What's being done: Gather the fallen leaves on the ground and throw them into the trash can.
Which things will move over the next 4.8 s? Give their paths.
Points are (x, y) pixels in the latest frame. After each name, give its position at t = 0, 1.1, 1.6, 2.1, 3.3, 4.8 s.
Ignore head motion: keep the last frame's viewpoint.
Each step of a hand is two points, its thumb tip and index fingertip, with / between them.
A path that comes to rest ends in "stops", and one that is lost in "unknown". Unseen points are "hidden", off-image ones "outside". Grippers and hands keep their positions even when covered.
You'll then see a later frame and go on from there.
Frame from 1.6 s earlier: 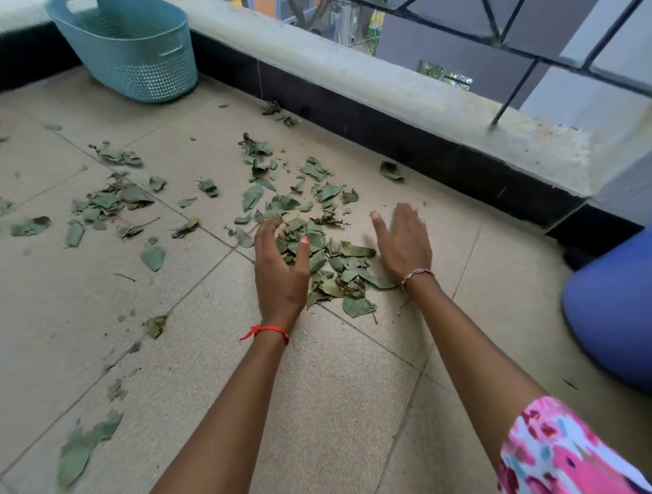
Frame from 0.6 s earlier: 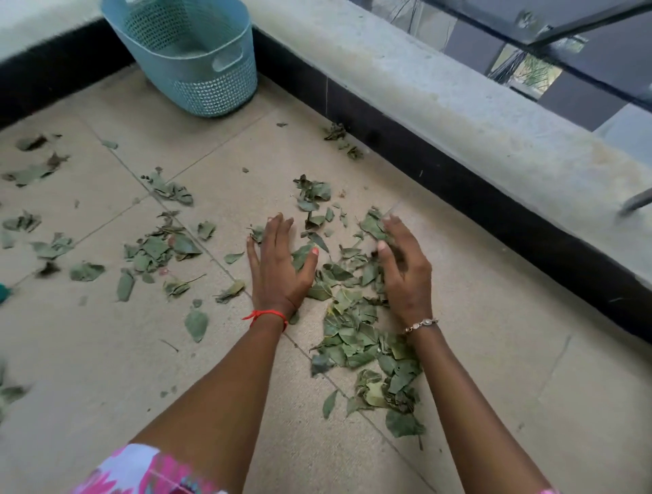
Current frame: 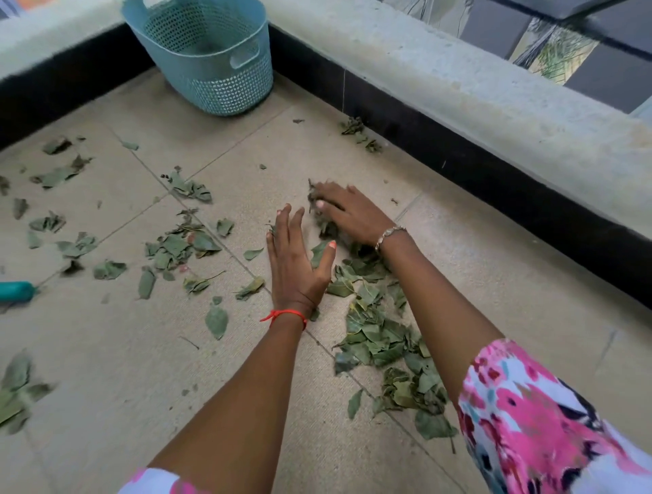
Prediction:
bunch of green leaves: (375, 321) (385, 377) (365, 405) (380, 413) hidden hidden
left hand: (331, 238)/(301, 206) (342, 263)/(351, 254) (373, 321)/(384, 291) (349, 333)/(370, 338) unknown
right hand: (316, 200)/(309, 191) (454, 302)/(446, 281) (377, 313)/(384, 283) (390, 330)/(365, 321) unknown

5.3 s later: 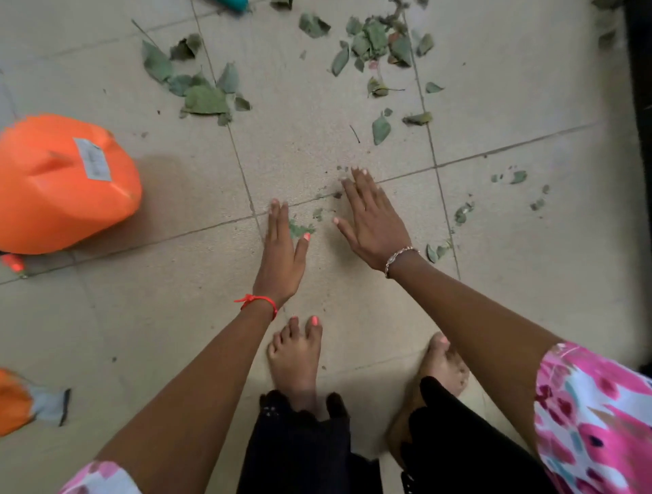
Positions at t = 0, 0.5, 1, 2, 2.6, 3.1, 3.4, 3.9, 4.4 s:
bunch of green leaves: (377, 41) (377, 41) (377, 41) (219, 84) (262, 105) (300, 135) (342, 139) (332, 140) (337, 144)
left hand: (306, 231)/(283, 199) (320, 154)/(298, 128) (304, 117)/(289, 86) (192, 64)/(145, 33) (256, 67)/(260, 56) (303, 87)/(309, 72) (335, 115)/(347, 102) (279, 139)/(244, 105) (314, 168)/(314, 133)
right hand: (333, 214)/(348, 173) (325, 156)/(325, 123) (310, 131)/(317, 86) (267, 167)/(284, 117) (270, 102)/(292, 63) (304, 88)/(297, 74) (370, 116)/(358, 103) (344, 154)/(358, 124) (306, 230)/(336, 170)

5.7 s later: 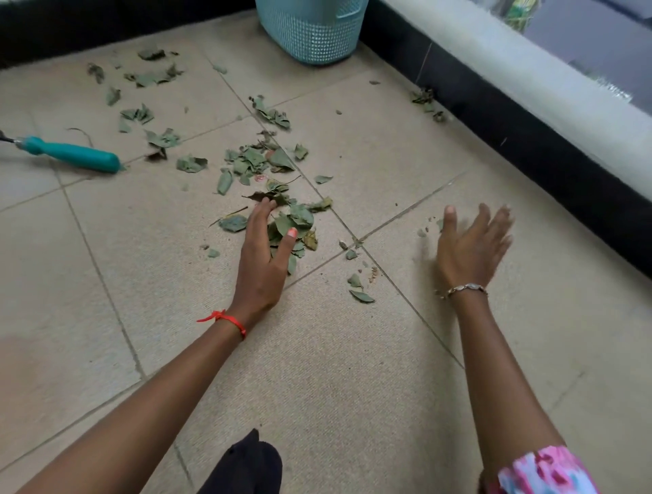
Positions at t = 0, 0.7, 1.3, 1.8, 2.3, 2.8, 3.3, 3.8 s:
bunch of green leaves: (290, 224) (288, 226) (284, 240) (279, 212) (267, 197) (268, 194) (273, 213) (266, 216)
left hand: (292, 227)/(274, 195) (288, 227)/(273, 195) (262, 222)/(254, 202) (251, 193)/(215, 176) (240, 164)/(216, 146) (219, 148)/(211, 138) (224, 161)/(241, 161) (249, 173)/(265, 171)
right hand: (452, 207)/(483, 203) (340, 191)/(354, 188) (269, 286)/(337, 236) (254, 232)/(310, 177) (272, 172)/(290, 146) (264, 121)/(262, 122) (290, 134)/(275, 152) (253, 181)/(267, 164)

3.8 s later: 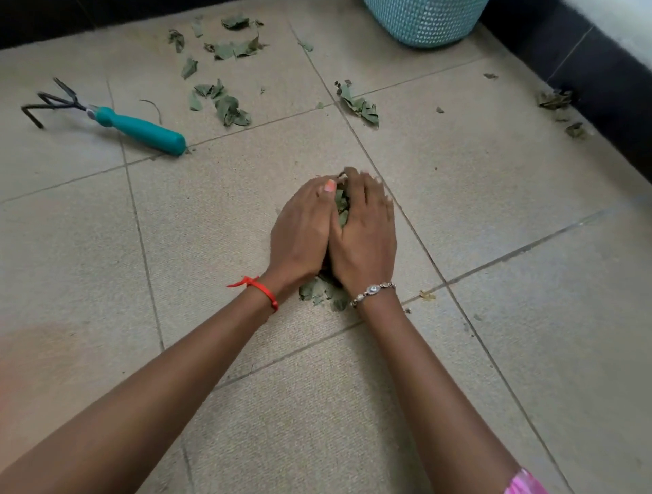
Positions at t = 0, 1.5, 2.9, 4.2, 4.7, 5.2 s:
bunch of green leaves and dry bits: (357, 104) (357, 104) (357, 104) (357, 104) (364, 107) (391, 137)

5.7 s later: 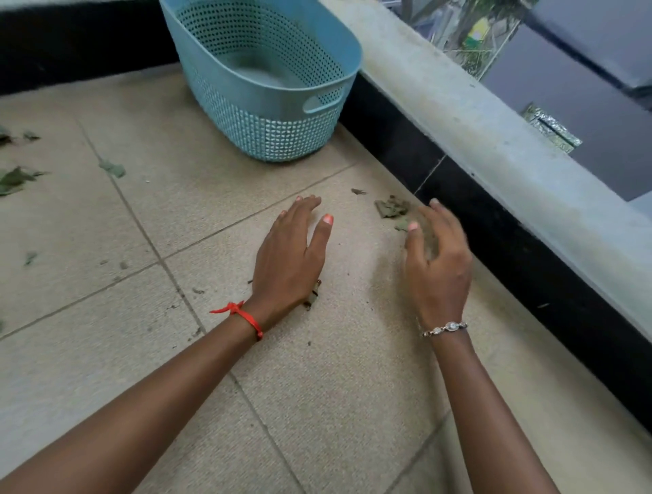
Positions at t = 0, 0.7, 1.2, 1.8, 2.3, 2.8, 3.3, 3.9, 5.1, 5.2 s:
bunch of green leaves and dry bits: (306, 287) (280, 278) (266, 272) (201, 317) (189, 304) (35, 278) (2, 250) outside (7, 259) (16, 262)
left hand: (328, 212)/(322, 192) (227, 226)/(231, 212) (198, 248)/(194, 217) (135, 250)/(148, 227) (107, 245)/(126, 225) outside outside outside outside outside
right hand: (416, 219)/(426, 200) (249, 226)/(247, 208) (371, 207)/(384, 192) (165, 259)/(176, 220) (137, 353)/(211, 258) outside/(27, 220) outside/(61, 131) outside outside outside

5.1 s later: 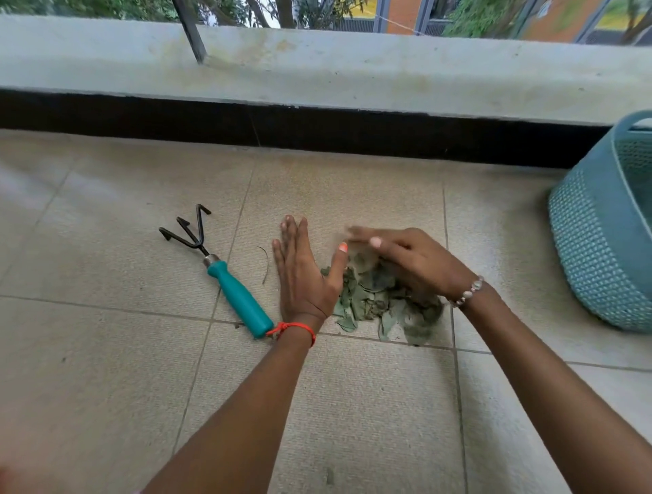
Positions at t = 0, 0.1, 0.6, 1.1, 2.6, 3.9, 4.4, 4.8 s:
bunch of green leaves and dry bits: (377, 293) (378, 296) (363, 304) (377, 325) (340, 458) (343, 457) (348, 463) (353, 477)
left hand: (343, 244)/(301, 213) (344, 244)/(302, 213) (340, 244)/(295, 212) (356, 288)/(347, 259) (336, 417)/(343, 376) (332, 422)/(299, 331) (353, 438)/(350, 353) (329, 424)/(344, 374)
right hand: (368, 237)/(349, 231) (389, 239)/(375, 219) (349, 299)/(353, 249) (371, 281)/(356, 257) (330, 485)/(354, 387) (332, 487)/(354, 392) (343, 464)/(368, 378) (388, 455)/(370, 397)

